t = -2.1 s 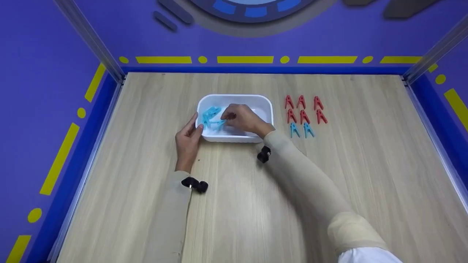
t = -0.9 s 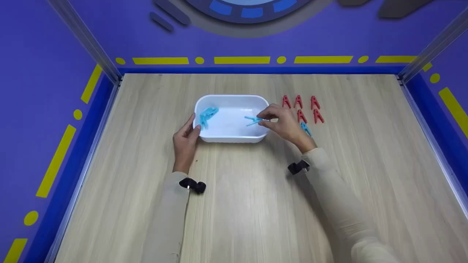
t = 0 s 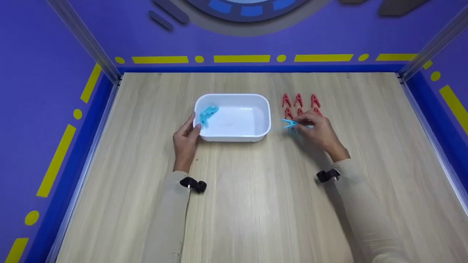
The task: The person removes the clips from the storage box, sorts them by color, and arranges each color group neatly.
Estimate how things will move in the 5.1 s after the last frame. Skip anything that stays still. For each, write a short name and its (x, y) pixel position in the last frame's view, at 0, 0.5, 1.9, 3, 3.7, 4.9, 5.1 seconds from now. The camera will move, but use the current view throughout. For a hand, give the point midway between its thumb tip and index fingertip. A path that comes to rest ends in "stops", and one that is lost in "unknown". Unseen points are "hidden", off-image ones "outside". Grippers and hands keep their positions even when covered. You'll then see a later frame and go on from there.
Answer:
light blue clothespin: (290, 124) (308, 127) (321, 130) stops
right hand: (297, 127) (315, 129) (332, 127) (329, 129) (327, 135) stops

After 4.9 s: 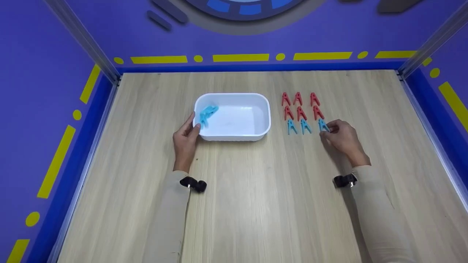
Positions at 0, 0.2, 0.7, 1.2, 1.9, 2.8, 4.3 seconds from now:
right hand: (327, 133) (327, 131) (312, 121) (279, 116) (263, 112) (228, 119) (210, 125)

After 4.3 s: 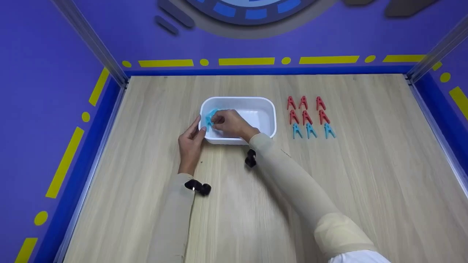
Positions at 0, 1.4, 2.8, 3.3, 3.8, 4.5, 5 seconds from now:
light blue clothespin: (209, 123) (213, 125) (232, 118) (248, 116) (271, 116) (294, 126) (299, 134)
right hand: (215, 128) (220, 127) (239, 124) (254, 122) (275, 122) (297, 133) (302, 142)

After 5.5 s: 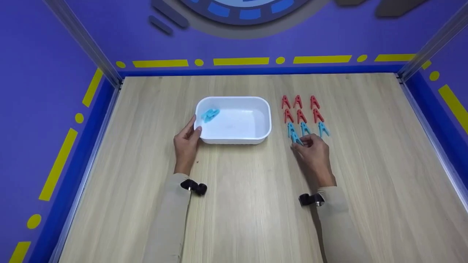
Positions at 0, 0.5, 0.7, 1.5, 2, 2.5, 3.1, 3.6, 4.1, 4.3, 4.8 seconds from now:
right hand: (299, 145) (299, 148) (299, 148) (299, 140) (277, 124) (252, 121) (235, 119) (226, 116) (220, 115) (217, 117) (216, 120)

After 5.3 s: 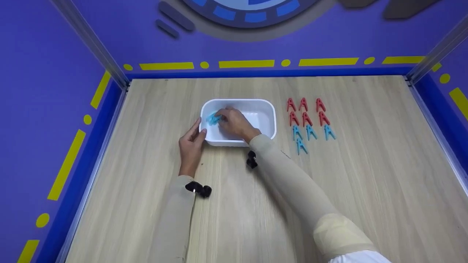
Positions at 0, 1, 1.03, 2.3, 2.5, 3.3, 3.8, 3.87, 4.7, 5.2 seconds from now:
light blue clothespin: (216, 119) (219, 120) (219, 119) (227, 117) (231, 118) (256, 125) (276, 129) (280, 129) (313, 142) (316, 146)
right hand: (221, 122) (228, 122) (228, 122) (233, 123) (238, 124) (261, 132) (280, 135) (284, 136) (316, 149) (321, 153)

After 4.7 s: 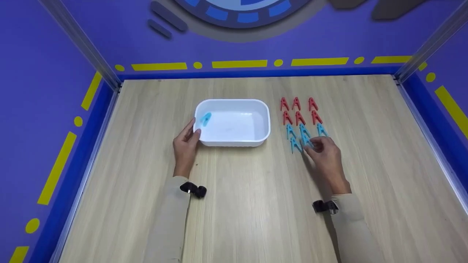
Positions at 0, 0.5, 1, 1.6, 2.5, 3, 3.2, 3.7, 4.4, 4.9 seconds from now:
right hand: (309, 147) (314, 151) (312, 151) (312, 151) (310, 138) (284, 132) (271, 130) (241, 127) (222, 123) (215, 121)

